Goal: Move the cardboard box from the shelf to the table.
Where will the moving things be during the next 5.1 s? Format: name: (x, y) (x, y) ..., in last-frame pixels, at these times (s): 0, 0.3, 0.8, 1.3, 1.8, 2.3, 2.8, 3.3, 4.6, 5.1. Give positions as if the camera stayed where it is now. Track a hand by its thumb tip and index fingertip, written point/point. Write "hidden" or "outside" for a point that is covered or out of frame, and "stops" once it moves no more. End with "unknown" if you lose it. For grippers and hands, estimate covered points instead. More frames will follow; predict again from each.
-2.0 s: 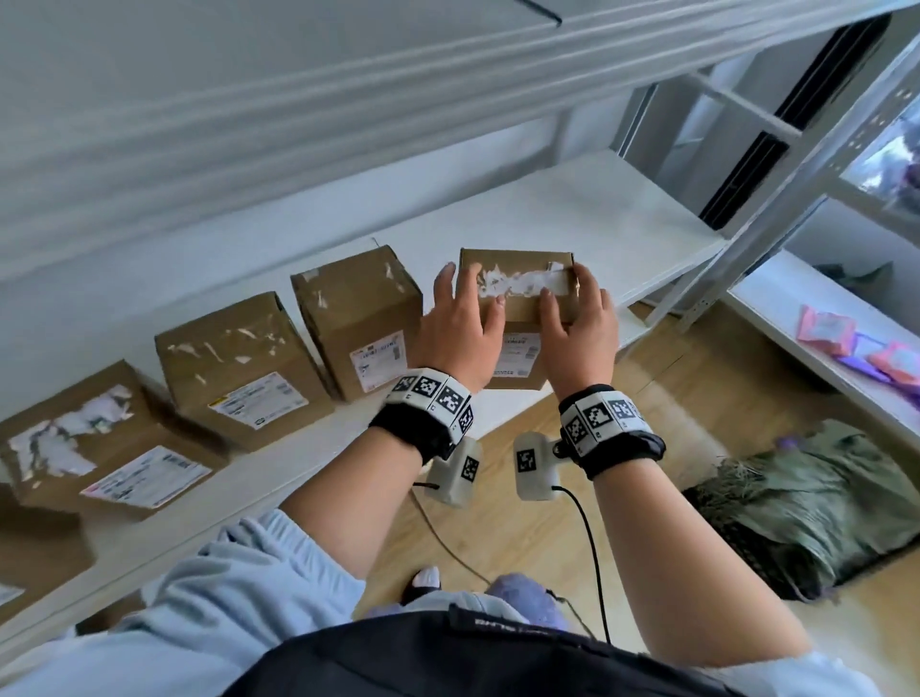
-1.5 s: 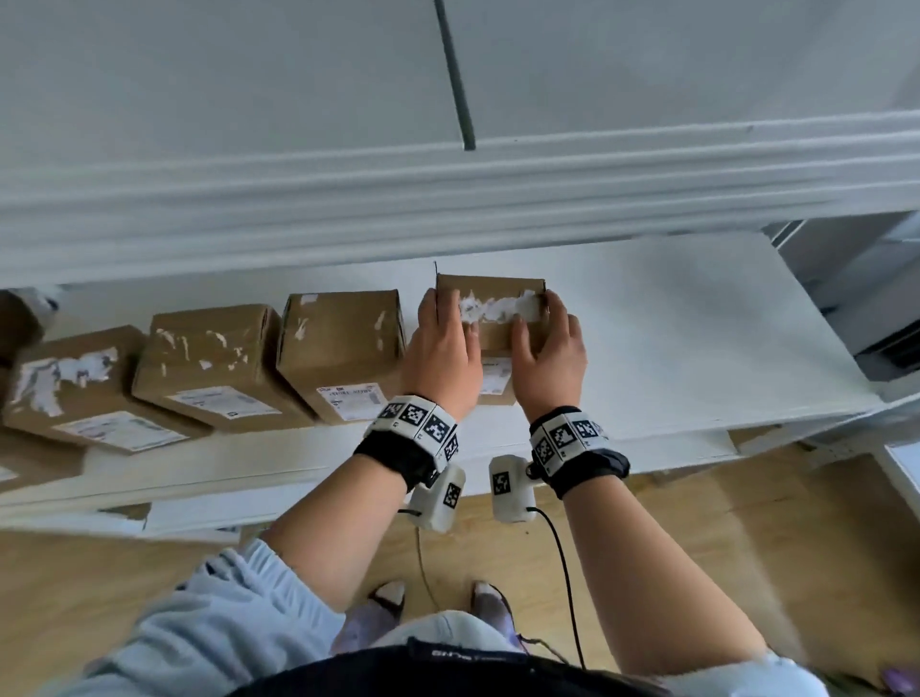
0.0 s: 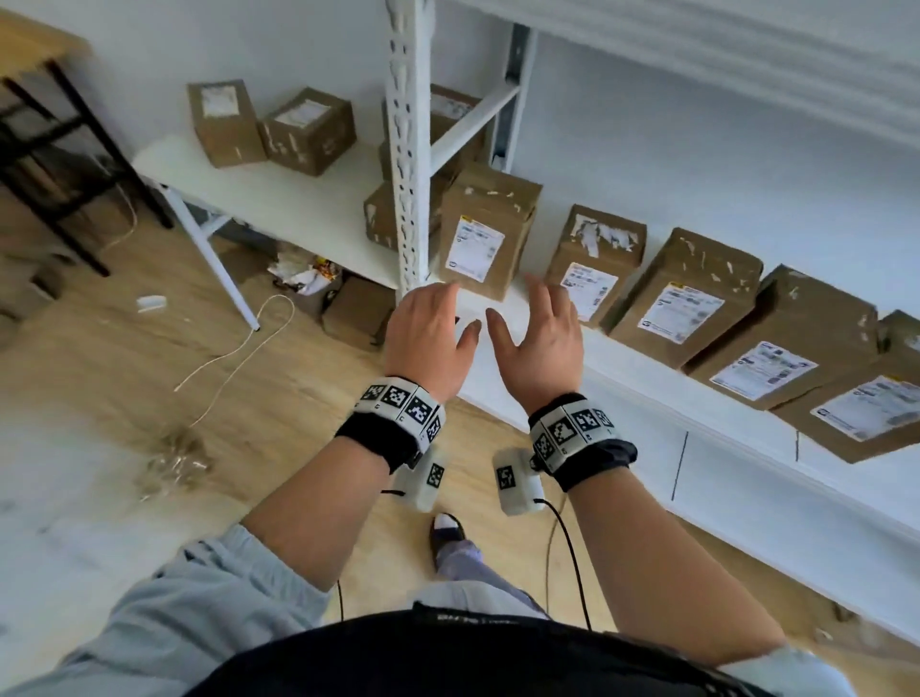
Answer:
narrow cardboard box with yellow-cornered label: (308, 129) (308, 129) (308, 129) (308, 129) (308, 129) (317, 120) (319, 120) (293, 83) (507, 446) (887, 532)
left hand: (473, 321)/(452, 287) (375, 273)/(351, 243) (293, 214)/(266, 195) (244, 161)/(224, 143) (244, 128)/(231, 113) (295, 116)/(280, 98) (300, 108)/(280, 93) (255, 66)/(246, 59) (473, 406)/(505, 364) (891, 561)/(917, 460)
right hand: (492, 311)/(523, 285) (382, 258)/(402, 227) (307, 191)/(319, 169) (267, 151)/(287, 133) (266, 129)/(287, 109) (293, 144)/(314, 118) (289, 139)/(309, 111) (244, 111)/(276, 76) (431, 450)/(512, 477) (778, 522)/(883, 566)

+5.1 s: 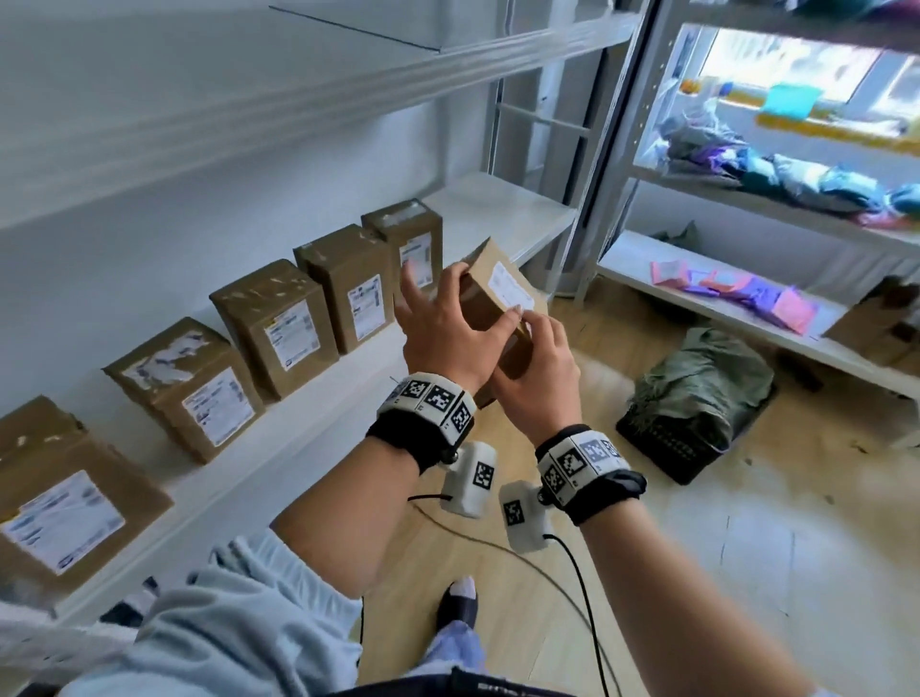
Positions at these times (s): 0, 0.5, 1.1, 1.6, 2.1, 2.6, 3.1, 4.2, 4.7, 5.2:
narrow cardboard box with yellow-cornered label: (499, 305) (502, 218) (476, 223) (449, 226) (462, 226) stops
left hand: (518, 313)/(469, 271) (516, 213)/(510, 179) (501, 207)/(503, 184) (495, 214)/(489, 180) (472, 238)/(449, 196) (388, 406)/(310, 365) outside unknown
right hand: (485, 354)/(517, 317) (501, 241)/(524, 194) (492, 214)/(494, 200) (491, 224)/(488, 218) (491, 217)/(491, 189) (393, 374)/(372, 315) (87, 673)/outside outside outside outside

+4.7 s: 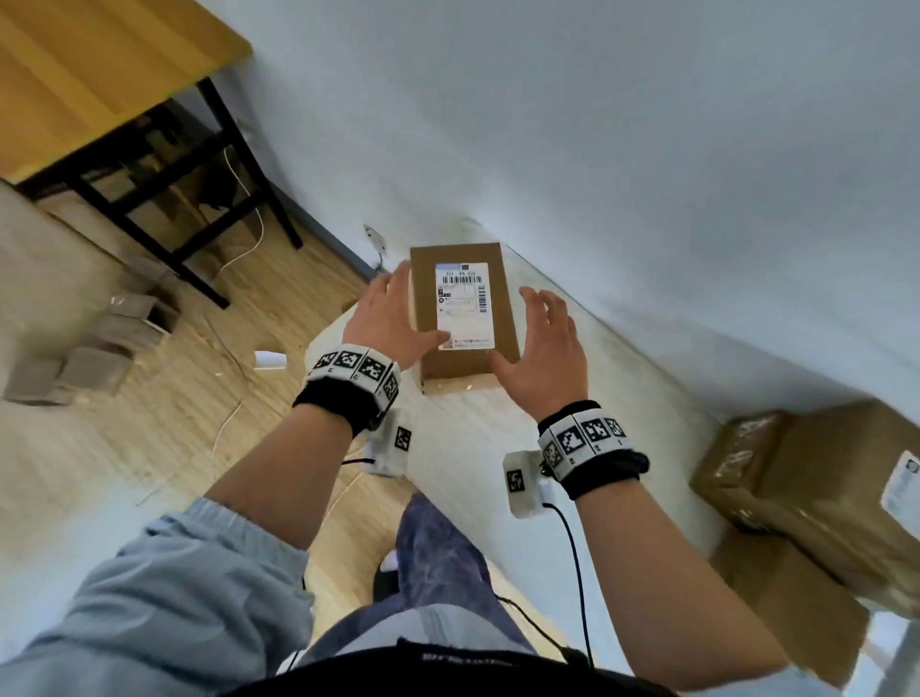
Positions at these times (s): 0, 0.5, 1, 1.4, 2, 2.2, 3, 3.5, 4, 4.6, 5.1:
cardboard box with blue-cornered label: (463, 315) (464, 314) (493, 311) (617, 527) outside outside hidden hidden hidden outside outside
left hand: (446, 335)/(403, 262) (461, 305)/(418, 279) (487, 307)/(443, 250) (618, 540)/(610, 381) outside unknown
right hand: (488, 350)/(526, 291) (468, 305)/(499, 286) (497, 308)/(550, 284) (632, 554)/(756, 545) outside unknown

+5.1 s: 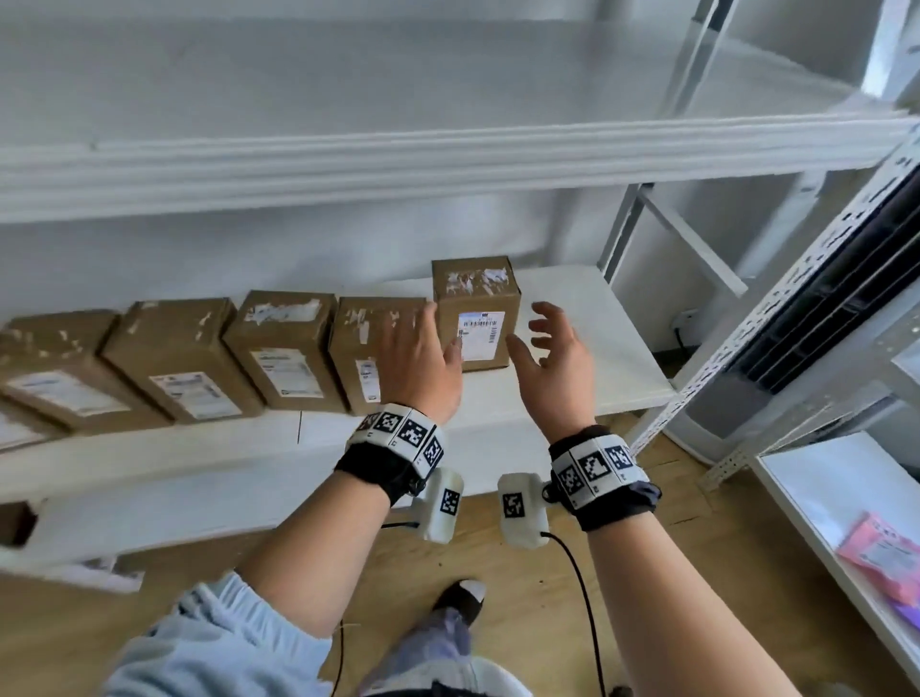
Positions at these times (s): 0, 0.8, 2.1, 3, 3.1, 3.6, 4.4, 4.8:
left hand: (450, 338)/(430, 302) outside outside outside outside outside outside outside
right hand: (510, 337)/(530, 308) outside outside outside outside outside outside outside

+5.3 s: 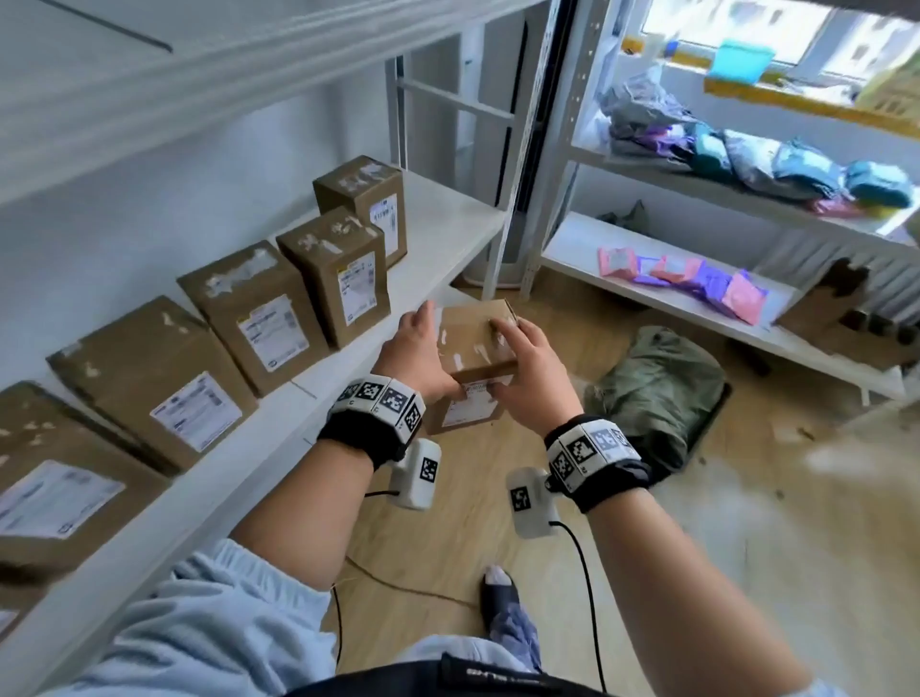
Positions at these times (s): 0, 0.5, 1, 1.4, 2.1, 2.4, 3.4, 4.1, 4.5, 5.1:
small plain-sided cardboard box: (471, 364) (493, 202) (449, 168) (429, 188) (431, 202) stops
left hand: (466, 396)/(437, 312) (492, 221)/(464, 163) (445, 170)/(424, 137) (432, 189)/(399, 141) (465, 279)/(401, 222) (402, 387)/(307, 338) unknown
right hand: (495, 385)/(496, 320) (517, 216)/(512, 165) (468, 178)/(461, 141) (458, 191)/(440, 157) (483, 266)/(450, 218) (419, 365)/(367, 315) unknown

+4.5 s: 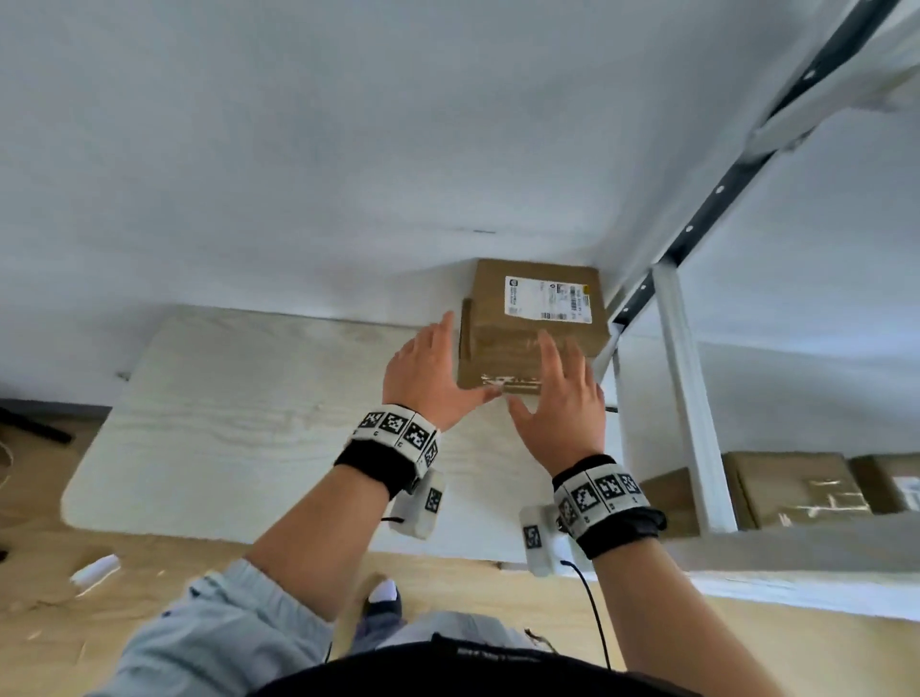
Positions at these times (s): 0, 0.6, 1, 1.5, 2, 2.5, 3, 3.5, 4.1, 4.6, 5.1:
stack of larger cardboard boxes: (533, 322) (536, 310) (538, 311) (500, 336) (451, 545) outside outside outside outside outside outside
left hand: (503, 388)/(447, 310) (520, 298)/(482, 296) (513, 297)/(490, 298) (468, 320)/(453, 313) (393, 548)/(407, 491) outside outside outside outside outside outside
right hand: (507, 392)/(548, 331) (577, 305)/(616, 310) (576, 303)/(583, 316) (537, 332)/(557, 341) (502, 582)/(552, 563) outside outside outside outside outside outside

